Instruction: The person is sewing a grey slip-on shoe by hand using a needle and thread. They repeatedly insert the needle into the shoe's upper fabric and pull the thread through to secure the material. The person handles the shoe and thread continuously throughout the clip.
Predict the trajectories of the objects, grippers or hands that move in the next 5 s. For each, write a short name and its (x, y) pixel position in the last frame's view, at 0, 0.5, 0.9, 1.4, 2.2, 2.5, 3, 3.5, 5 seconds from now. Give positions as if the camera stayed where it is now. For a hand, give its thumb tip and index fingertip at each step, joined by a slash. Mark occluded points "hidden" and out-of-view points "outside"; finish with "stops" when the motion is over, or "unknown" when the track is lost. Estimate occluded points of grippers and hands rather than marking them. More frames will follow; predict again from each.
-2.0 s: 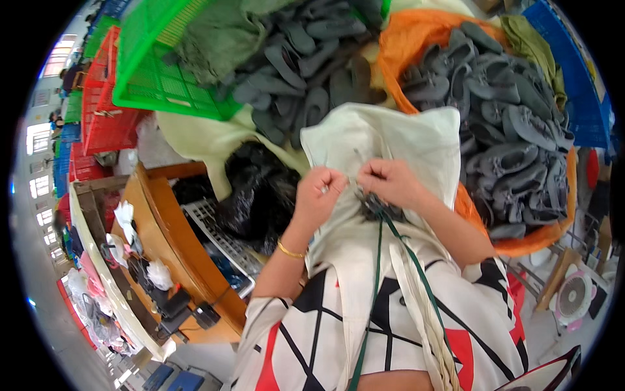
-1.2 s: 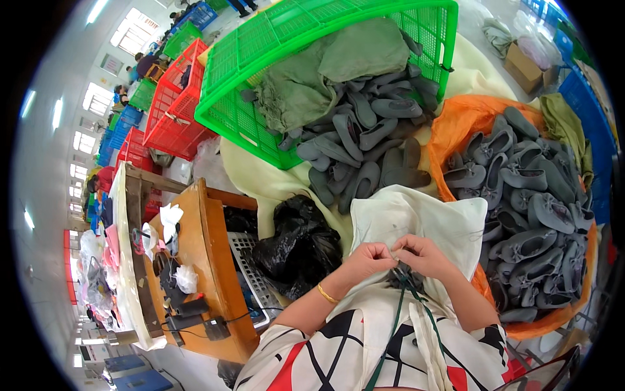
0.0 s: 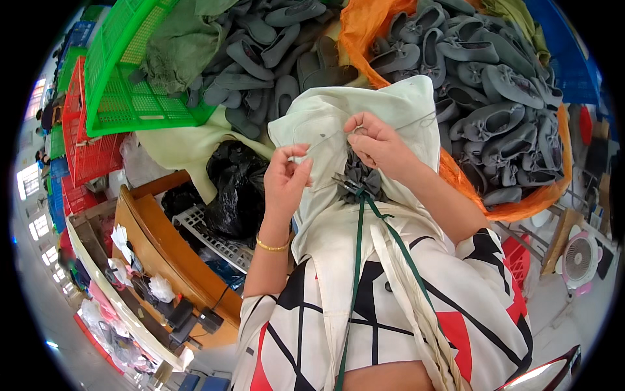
grey fabric bow: hidden hidden hidden hidden (302, 175) (330, 180) (337, 186) (340, 196) (341, 202)
sewing needle with grey thread: (337, 135) (320, 146) (338, 133) (368, 122) (352, 126) (359, 124) (357, 126) (360, 124) (350, 128)
left hand: (309, 161)/(305, 152) (238, 148)/(239, 147) (202, 170)/(204, 174) (226, 165)/(223, 170) (289, 170)/(288, 174) (314, 169)/(319, 162) (336, 191)/(335, 180) (337, 200)/(336, 188) (350, 209)/(346, 198)
right hand: (351, 140)/(346, 131) (384, 152)/(385, 152) (468, 121)/(467, 115) (514, 99)/(508, 97) (368, 159)/(369, 143) (347, 169)/(349, 164) (359, 171)/(357, 167) (362, 192)/(355, 189) (351, 195)/(344, 182)

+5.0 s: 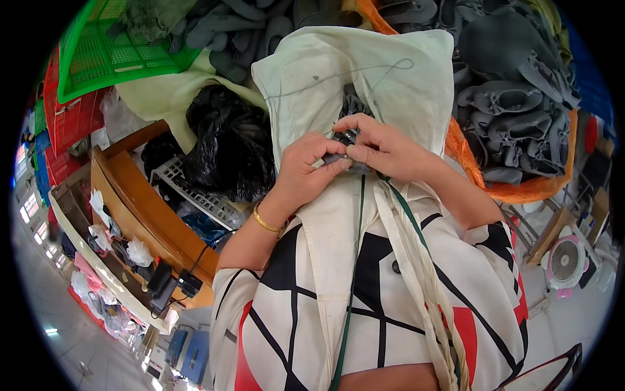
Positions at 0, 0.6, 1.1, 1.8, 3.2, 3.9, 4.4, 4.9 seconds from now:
grey slip-on shoe: hidden hidden hidden hidden outside (314, 137) (314, 115) (315, 115)
grey fabric bow: (337, 156) (341, 140) (328, 124) (370, 116) (407, 55) (387, 63) (337, 94) (321, 133)
sewing needle with grey thread: (356, 71) (315, 82) (404, 120) (416, 99) (403, 66) (404, 69) (411, 84) (412, 87)
left hand: (346, 165)/(343, 152) (344, 145)/(346, 133) (321, 129)/(318, 121) (368, 119)/(363, 113) (258, 8)/(248, 5) (315, 104)/(307, 87) (329, 125)/(336, 120) (317, 109)/(324, 111)
right hand: (350, 150)/(342, 133) (341, 196)/(333, 200) (520, 116)/(510, 118) (438, 100)/(440, 88) (416, 64)/(418, 50) (403, 68)/(401, 64) (355, 100)/(347, 97) (356, 114)/(352, 111)

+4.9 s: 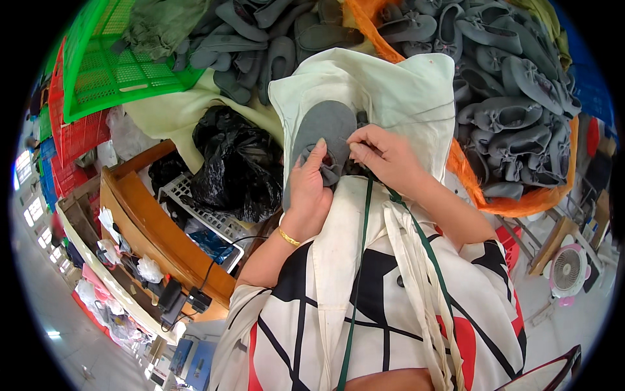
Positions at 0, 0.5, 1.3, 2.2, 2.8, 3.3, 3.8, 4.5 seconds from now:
grey slip-on shoe: (316, 147) (316, 147) (317, 147) (314, 148) (320, 147) (330, 114) (368, 136) (364, 141)
grey fabric bow: (322, 164) (326, 165) (328, 168) (330, 168) (333, 169) (328, 133) (368, 150) (361, 154)
sewing needle with grey thread: (410, 118) (410, 119) (408, 123) (424, 112) (408, 91) (433, 128) (422, 156) (419, 161)
left hand: (319, 141)/(326, 141) (322, 143)/(323, 142) (322, 145)/(324, 148) (333, 146)/(338, 145) (326, 146)/(335, 147) (339, 127)/(339, 124) (369, 164)/(370, 147) (356, 159)/(359, 161)
right hand: (355, 148)/(352, 143) (347, 150)/(345, 147) (345, 150)/(344, 149) (349, 128)/(351, 124) (448, 49)/(440, 49) unknown

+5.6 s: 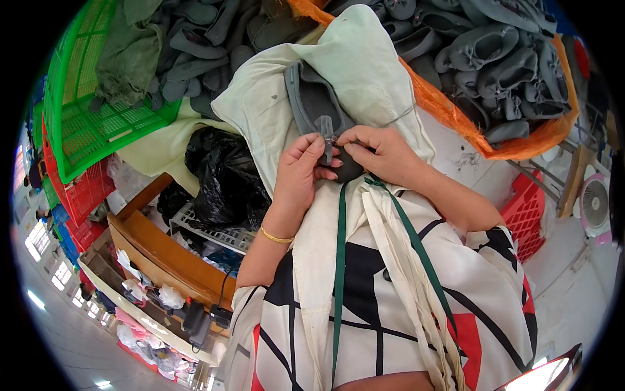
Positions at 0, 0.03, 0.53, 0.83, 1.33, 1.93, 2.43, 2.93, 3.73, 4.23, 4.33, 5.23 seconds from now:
grey fabric bow: (326, 137) (326, 137) (330, 137) (325, 136) (330, 139) (344, 139) (346, 138) (343, 140) (338, 143) (337, 143) (336, 143) (340, 154)
left hand: (319, 139)/(328, 139) (320, 140)/(328, 139) (321, 140)/(327, 139) (315, 138)/(325, 140) (321, 141)/(325, 139) (342, 148)/(340, 142) (343, 146)/(342, 141) (337, 148)/(337, 143) (339, 151)/(339, 145) (341, 150)/(340, 145) (341, 150)/(340, 146) (338, 164)/(336, 152)
right hand: (351, 150)/(343, 145) (352, 150)/(343, 146) (349, 150)/(342, 150) (346, 149)/(338, 148) (348, 150)/(340, 149) (351, 147)/(348, 148) (353, 144)/(351, 146) (346, 147)/(344, 148) (345, 138)/(345, 133) (345, 138)/(344, 131) (343, 139)/(342, 131) (340, 168)/(338, 162)

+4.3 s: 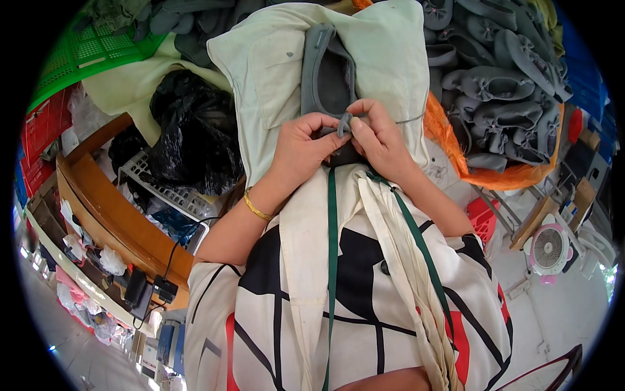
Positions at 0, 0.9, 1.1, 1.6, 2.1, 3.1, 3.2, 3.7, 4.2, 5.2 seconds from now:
grey fabric bow: (343, 125) (345, 138) (347, 147) (348, 150) (346, 145) (343, 146) (342, 147) (342, 147) (341, 147) hidden
sewing needle with grey thread: (406, 121) (419, 123) (385, 137) (385, 140) (384, 141) (411, 106) stops
left hand: (347, 134)/(346, 129) (340, 147)/(342, 134) (336, 152)/(337, 141) (338, 155)/(339, 147) (335, 148)/(337, 139) (332, 152)/(333, 145) (331, 153)/(333, 145) (332, 152)/(332, 146) (330, 153)/(330, 146) (320, 158)/(334, 146)
right hand: (352, 123)/(351, 114) (351, 155)/(353, 148) (377, 145)/(374, 138) unknown

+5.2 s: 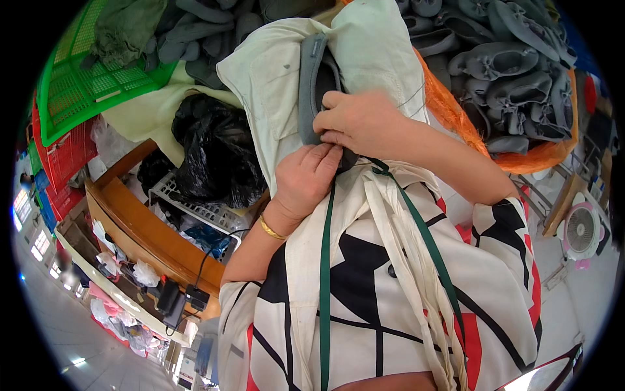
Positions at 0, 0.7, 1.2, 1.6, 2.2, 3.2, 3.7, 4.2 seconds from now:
grey slip-on shoe: (319, 90) (321, 103) (331, 93) (326, 95) stops
sewing needle with grey thread: (408, 99) (373, 61) (384, 94) (388, 79) (388, 83) (383, 86) (383, 85) (388, 73)
left hand: (329, 161)/(339, 148) (336, 148)/(335, 137) (333, 145)/(331, 135) (330, 144)/(328, 138) (327, 145)/(325, 138) (329, 149)/(325, 141) (332, 152)/(329, 140) (329, 155)/(335, 141)
right hand: (331, 131)/(332, 128) outside outside (356, 138)/(354, 135) (360, 147)/(351, 140) (342, 139)/(347, 135) (344, 139)/(350, 134) (346, 128)/(351, 123)

